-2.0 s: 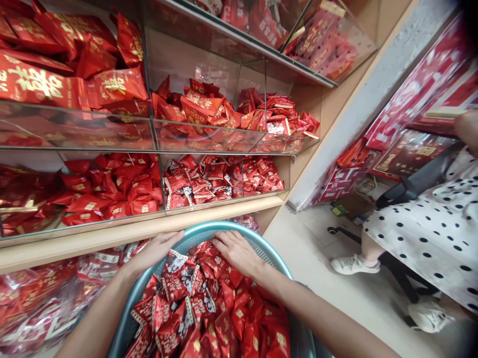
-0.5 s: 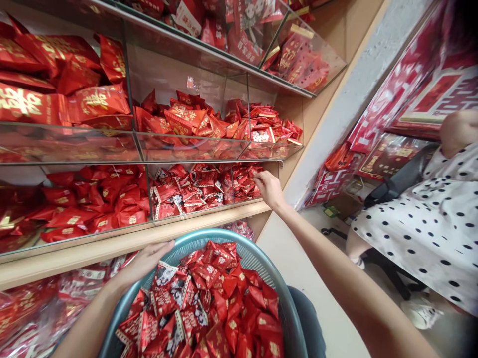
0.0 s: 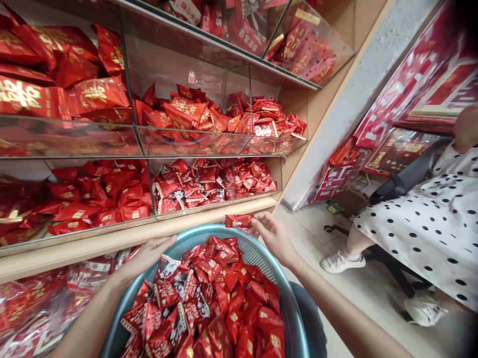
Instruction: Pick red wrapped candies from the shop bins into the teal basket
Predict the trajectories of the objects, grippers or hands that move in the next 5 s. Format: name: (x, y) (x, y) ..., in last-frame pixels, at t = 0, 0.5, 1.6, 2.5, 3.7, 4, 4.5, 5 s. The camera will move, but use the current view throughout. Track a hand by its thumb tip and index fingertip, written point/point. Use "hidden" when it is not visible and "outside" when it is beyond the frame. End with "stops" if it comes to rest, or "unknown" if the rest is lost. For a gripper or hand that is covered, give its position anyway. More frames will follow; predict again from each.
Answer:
red wrapped candy: (238, 221) (222, 244) (209, 245) hidden hidden hidden hidden hidden
red wrapped candy: hidden hidden hidden (246, 181) (250, 220) (237, 265) (221, 280) (217, 272)
right hand: (253, 220)/(252, 222) (241, 251)/(234, 248) (217, 240)/(212, 241) (244, 176)/(245, 178) (263, 228)/(261, 233) (245, 259)/(245, 265) (229, 274)/(234, 279) (223, 268)/(228, 276)

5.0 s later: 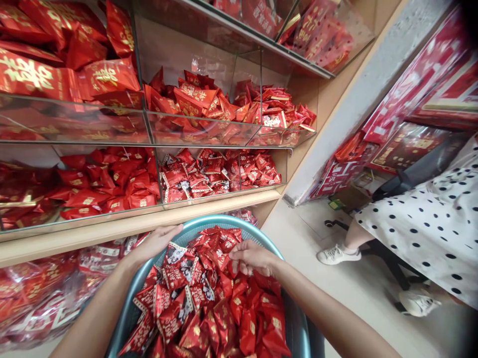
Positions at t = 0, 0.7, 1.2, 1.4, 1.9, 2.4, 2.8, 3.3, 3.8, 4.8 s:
red wrapped candy: hidden hidden hidden hidden hidden hidden (259, 166) (261, 162) (255, 195) (229, 241)
right hand: (228, 256)/(233, 263) (224, 250)/(229, 258) (228, 247)/(235, 261) (242, 215)/(246, 229) (235, 159)/(235, 160) (250, 162)/(247, 165) (260, 164)/(256, 168) (265, 164)/(262, 166) (269, 188)/(266, 189) (234, 232)/(238, 230)

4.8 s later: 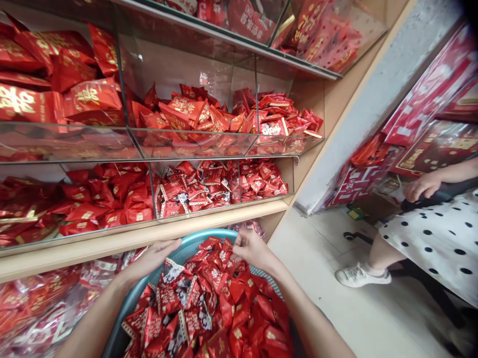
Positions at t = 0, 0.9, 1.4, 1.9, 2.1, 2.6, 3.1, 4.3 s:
red wrapped candy: hidden hidden hidden (259, 168) (263, 167) (248, 234) (234, 253) (219, 250)
right hand: (234, 250)/(238, 248) (244, 223)/(250, 228) (259, 175)/(258, 179) (258, 166)/(256, 170) (267, 165)/(265, 168) (260, 223)/(262, 230) (245, 246)/(246, 250) (227, 246)/(229, 253)

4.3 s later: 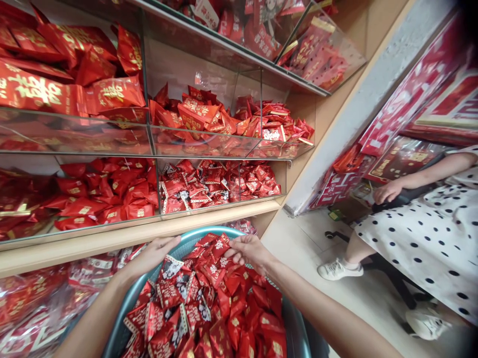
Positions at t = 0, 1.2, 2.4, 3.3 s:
red wrapped candy: hidden (245, 177) (248, 278) (227, 263)
right hand: (228, 241)/(230, 248) (241, 172)/(244, 175) (257, 270)/(258, 275) (235, 266)/(235, 273)

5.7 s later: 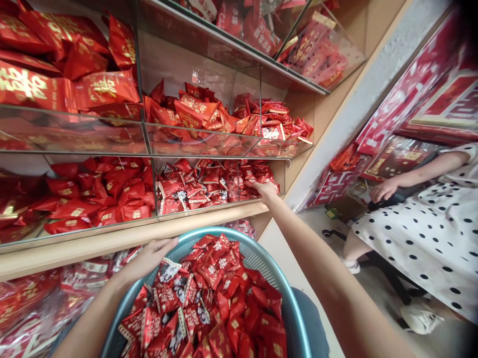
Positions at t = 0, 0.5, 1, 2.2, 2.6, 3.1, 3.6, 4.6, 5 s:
red wrapped candy: (252, 189) (256, 190) hidden (226, 245) (220, 243) (221, 242) (213, 239) (221, 242) (221, 242)

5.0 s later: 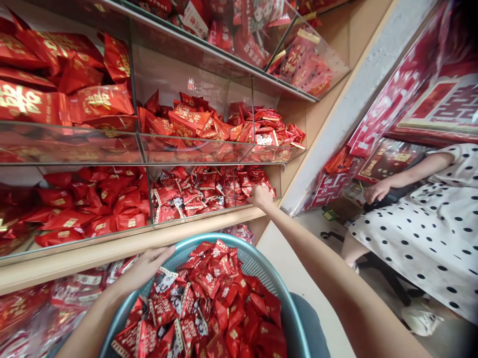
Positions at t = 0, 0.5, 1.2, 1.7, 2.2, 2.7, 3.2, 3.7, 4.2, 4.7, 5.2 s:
red wrapped candy: (251, 193) (254, 188) (262, 181) (260, 207) (231, 280) (216, 276) (216, 268) (219, 265) stops
right hand: (251, 198)/(253, 194) (254, 191)/(252, 191) (264, 183)/(261, 183) (273, 215)/(269, 212) (249, 294)/(239, 290) (230, 283)/(223, 283) (223, 265)/(220, 268) (226, 263)/(222, 262) (248, 223)/(247, 225) (256, 194)/(254, 193) (259, 186)/(256, 188)

